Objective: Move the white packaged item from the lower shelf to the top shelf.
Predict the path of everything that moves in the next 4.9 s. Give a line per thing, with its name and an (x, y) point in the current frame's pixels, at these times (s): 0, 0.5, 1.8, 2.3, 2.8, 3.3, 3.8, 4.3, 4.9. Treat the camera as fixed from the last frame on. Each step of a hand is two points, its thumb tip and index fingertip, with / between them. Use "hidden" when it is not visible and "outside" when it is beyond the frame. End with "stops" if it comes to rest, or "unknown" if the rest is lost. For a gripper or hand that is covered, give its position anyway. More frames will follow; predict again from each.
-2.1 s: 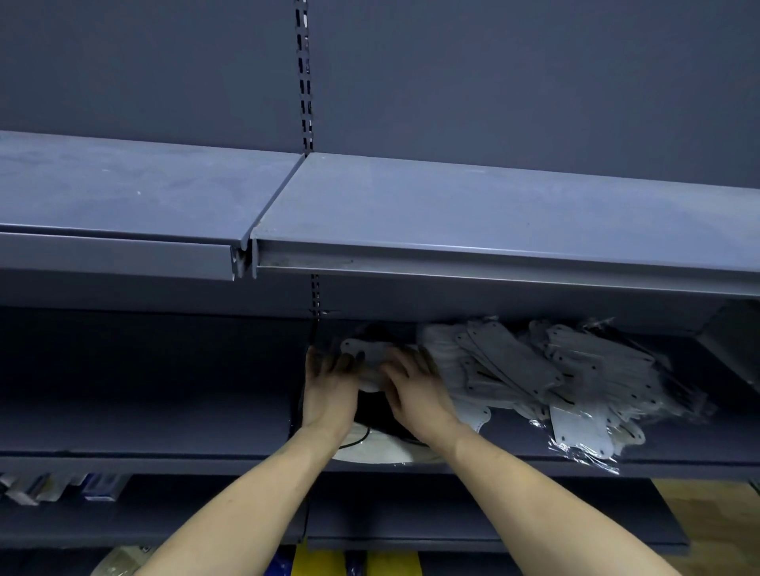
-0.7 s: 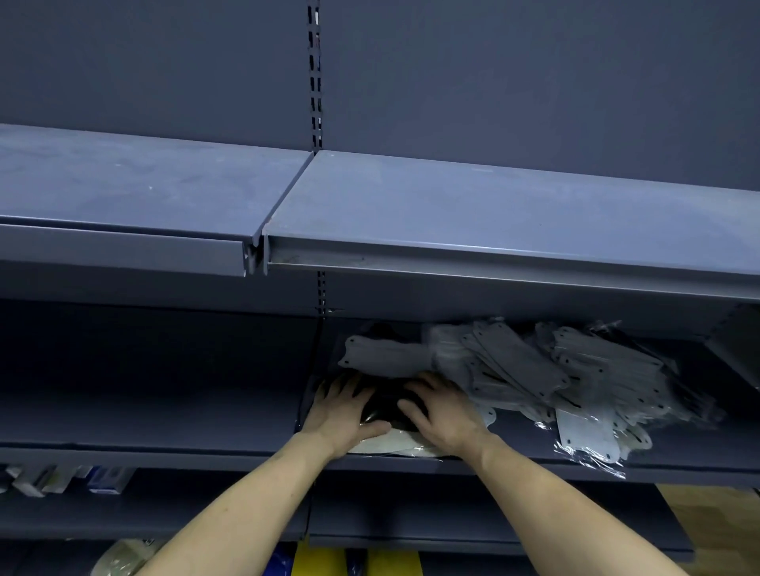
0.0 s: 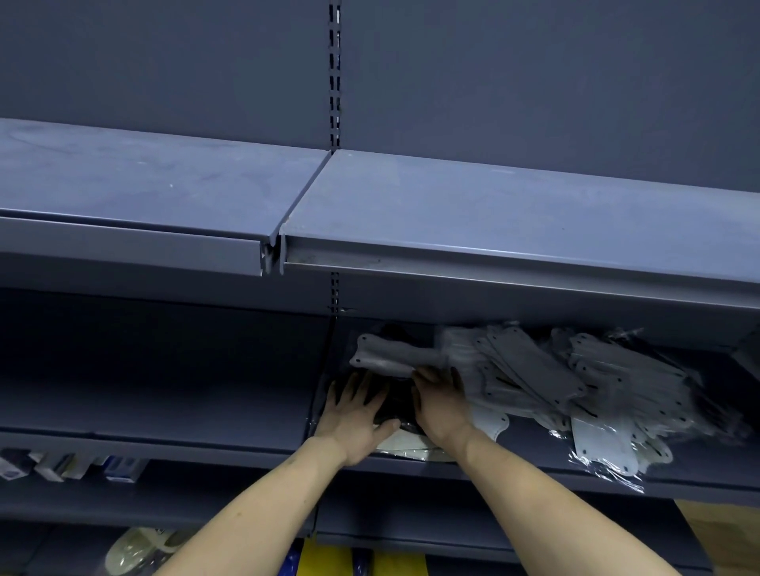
stack of white packaged masks: (401, 444) (401, 444) (401, 444) (401, 444) (401, 444) (401, 444) (401, 444) (381, 432) (384, 431)
single white packaged mask: (398, 355) (394, 344) (399, 369) (405, 379) (410, 378) (412, 374) (393, 394) hidden hidden
bunch of black packaged masks: (397, 404) (396, 412) (396, 412) (400, 416) (402, 408) (366, 363) (376, 355) stops
left hand: (396, 418)/(386, 379) (358, 385)/(374, 329) (388, 389)/(366, 346) (389, 425)/(380, 373) (356, 412)/(376, 383) (347, 406)/(360, 383) (358, 407)/(348, 374) (328, 388)/(312, 377) (389, 435)/(377, 396)
right hand: (417, 387)/(412, 368) (426, 382)/(414, 353) (440, 387)/(430, 350) (448, 394)/(446, 355) (450, 393)/(451, 355) (458, 394)/(454, 352) (432, 412)/(420, 391) (407, 447)/(410, 413) (394, 439)/(404, 398)

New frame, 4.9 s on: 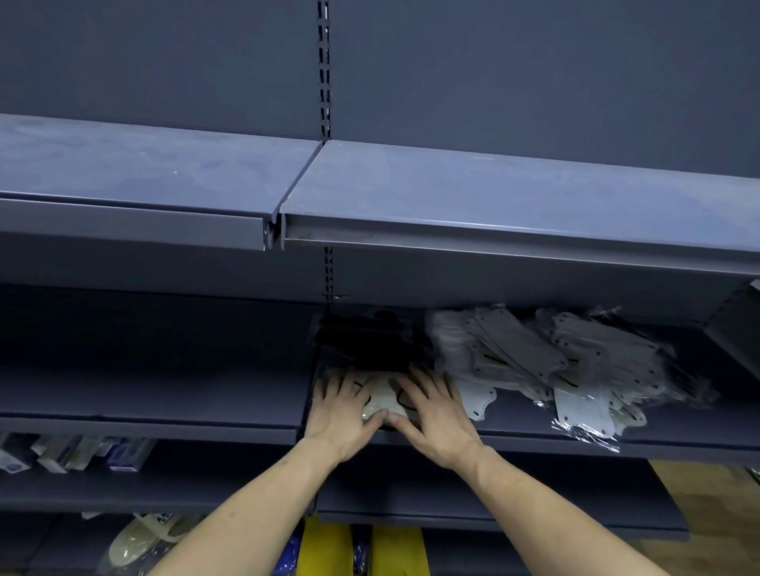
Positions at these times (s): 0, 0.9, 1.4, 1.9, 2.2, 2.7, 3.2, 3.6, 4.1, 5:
stack of white packaged masks: (380, 401) (388, 402) (388, 402) (388, 402) (388, 402) (388, 402) (388, 402) (388, 402) (394, 404) (398, 409)
left hand: (384, 408)/(372, 375) (419, 398)/(394, 382) (417, 399)/(398, 382) (414, 400)/(396, 385) (413, 402)/(395, 388) (412, 403)/(395, 389) (418, 400)/(387, 373) (428, 437)/(405, 370) (424, 437)/(369, 409) (409, 459)/(386, 400)
right hand: (389, 411)/(398, 375) (462, 389)/(459, 382) (474, 383)/(479, 363) (478, 386)/(481, 372) (477, 385)/(478, 372) (460, 391)/(478, 361) (466, 397)/(456, 368) (407, 409)/(400, 378) (412, 419)/(420, 381) (417, 441)/(425, 385)

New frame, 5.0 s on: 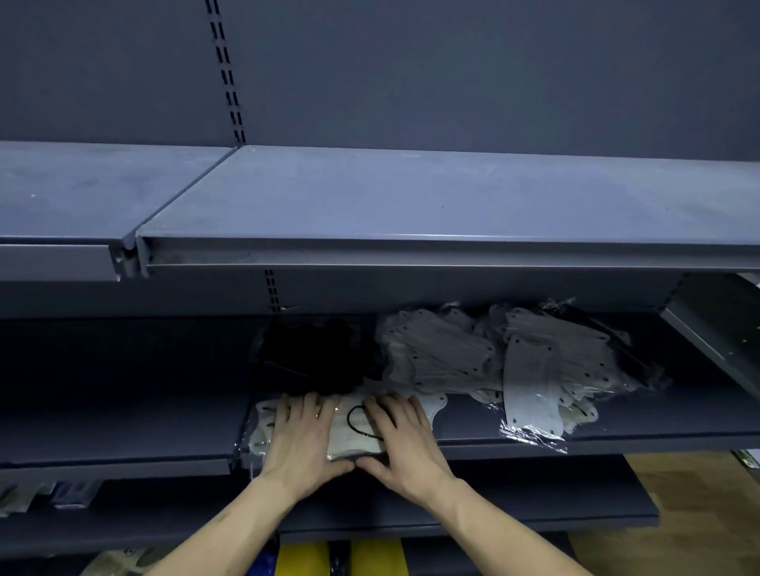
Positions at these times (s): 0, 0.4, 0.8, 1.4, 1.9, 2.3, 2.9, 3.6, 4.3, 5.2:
stack of white packaged masks: (342, 425) (328, 446) (322, 448) (312, 444) (312, 443) (311, 444) (319, 444) (266, 524) outside outside
left hand: (351, 479)/(329, 417) (323, 485)/(333, 421) (293, 505)/(314, 429) (306, 500)/(312, 416) (310, 480)/(328, 415) (323, 464)/(331, 405) (294, 462)/(308, 401) outside/(225, 508) outside outside
right hand: (356, 459)/(366, 398) (354, 477)/(350, 413) (371, 480)/(369, 414) (352, 466)/(380, 402) (345, 471)/(372, 411) (330, 477)/(333, 408) (339, 476)/(338, 413) (344, 553)/(303, 493) outside outside

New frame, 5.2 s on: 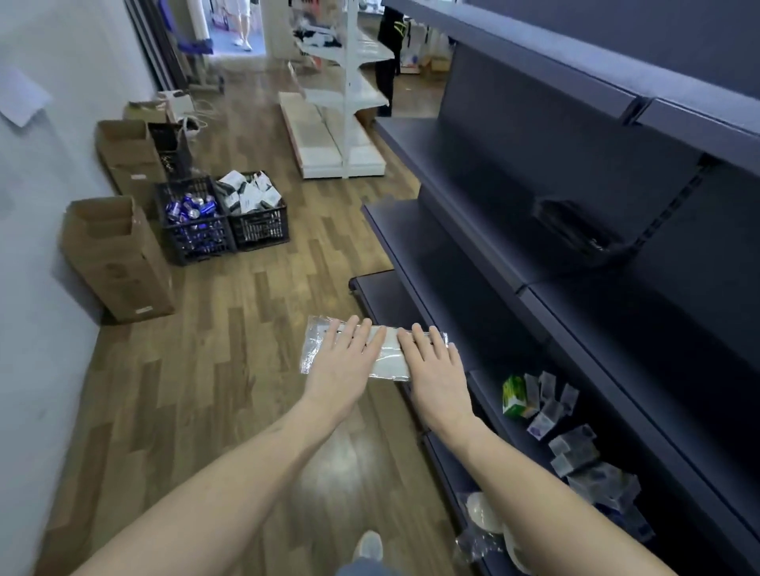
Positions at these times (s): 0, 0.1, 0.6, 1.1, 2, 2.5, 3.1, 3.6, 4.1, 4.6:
stack of white packaged masks: (378, 352) (370, 323) (331, 240) (407, 191) (493, 177) (496, 181) (507, 180) (504, 176) stops
left hand: (353, 367)/(375, 325) (340, 344)/(362, 308) (302, 258)/(321, 234) (385, 191)/(407, 183) (481, 176)/(507, 164) (481, 185)/(499, 177) (496, 180)/(511, 178) (489, 175)/(504, 173) (467, 180)/(483, 183) (450, 244)/(469, 252)
right hand: (418, 380)/(407, 341) (410, 348)/(399, 313) (359, 264)/(354, 237) (428, 217)/(429, 199) (485, 190)/(510, 183) (493, 189)/(509, 186) (498, 181)/(522, 184) (498, 182)/(521, 185) (477, 191)/(496, 199) (449, 270)/(478, 284)

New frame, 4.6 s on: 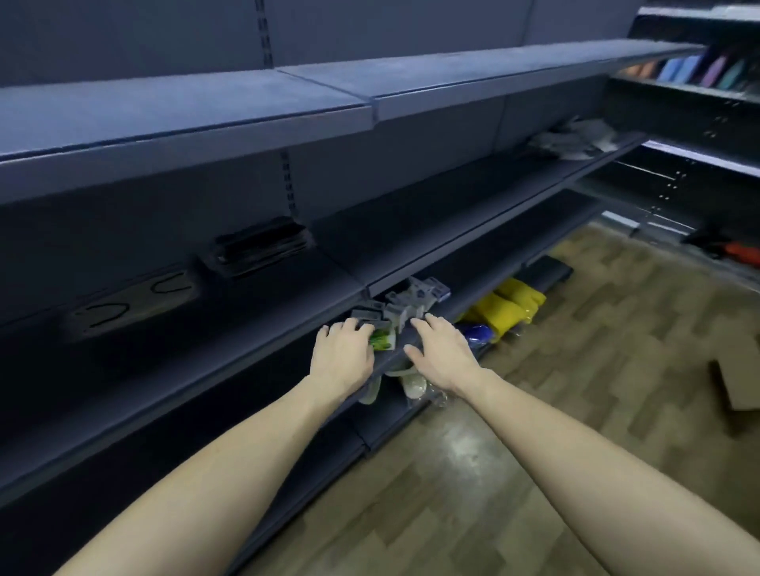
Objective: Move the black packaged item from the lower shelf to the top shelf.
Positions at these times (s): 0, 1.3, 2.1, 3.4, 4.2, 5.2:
left hand: (368, 344)/(371, 326) (628, 272)/(626, 267) (634, 190)/(632, 181) (595, 153)/(578, 149) (575, 161)/(572, 155) (574, 161)/(559, 155)
right hand: (407, 344)/(416, 316) (660, 280)/(662, 274) (646, 201)/(644, 194) (580, 151)/(571, 149) (585, 146)/(579, 145) (587, 158)/(568, 152)

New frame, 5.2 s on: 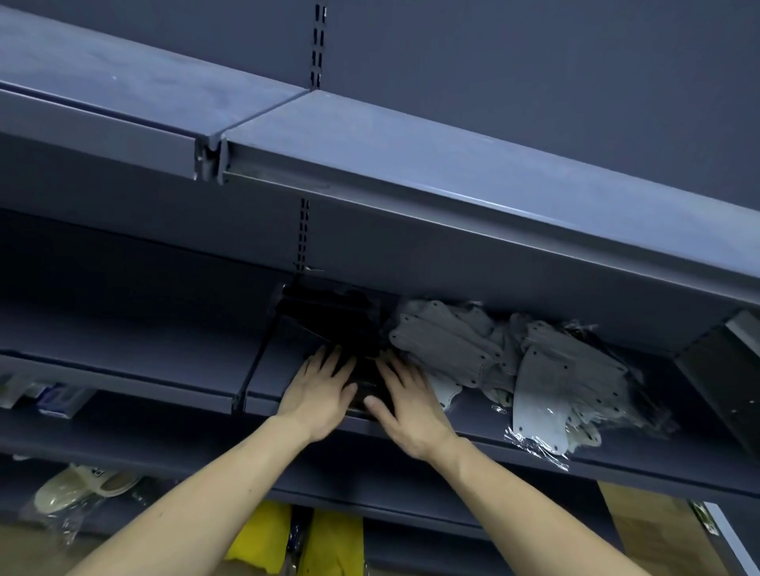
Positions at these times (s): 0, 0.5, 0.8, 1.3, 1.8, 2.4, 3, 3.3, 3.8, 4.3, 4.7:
left hand: (353, 379)/(353, 347) (349, 389)/(368, 348) (384, 371)/(400, 330) (403, 345)/(390, 345) (366, 383)/(364, 366) (352, 425)/(369, 370) (402, 401)/(409, 347) (397, 371)/(424, 334) (401, 377)/(421, 350) (410, 344)/(405, 336) (362, 360)/(365, 344)
right hand: (367, 394)/(379, 355) (421, 378)/(432, 361) (434, 387)/(428, 370) (411, 399)/(434, 344) (353, 424)/(368, 371) (355, 417)/(379, 363) (425, 377)/(445, 353) (436, 391)/(440, 384) (445, 394)/(446, 386) (435, 392)/(440, 341) (349, 415)/(365, 363)

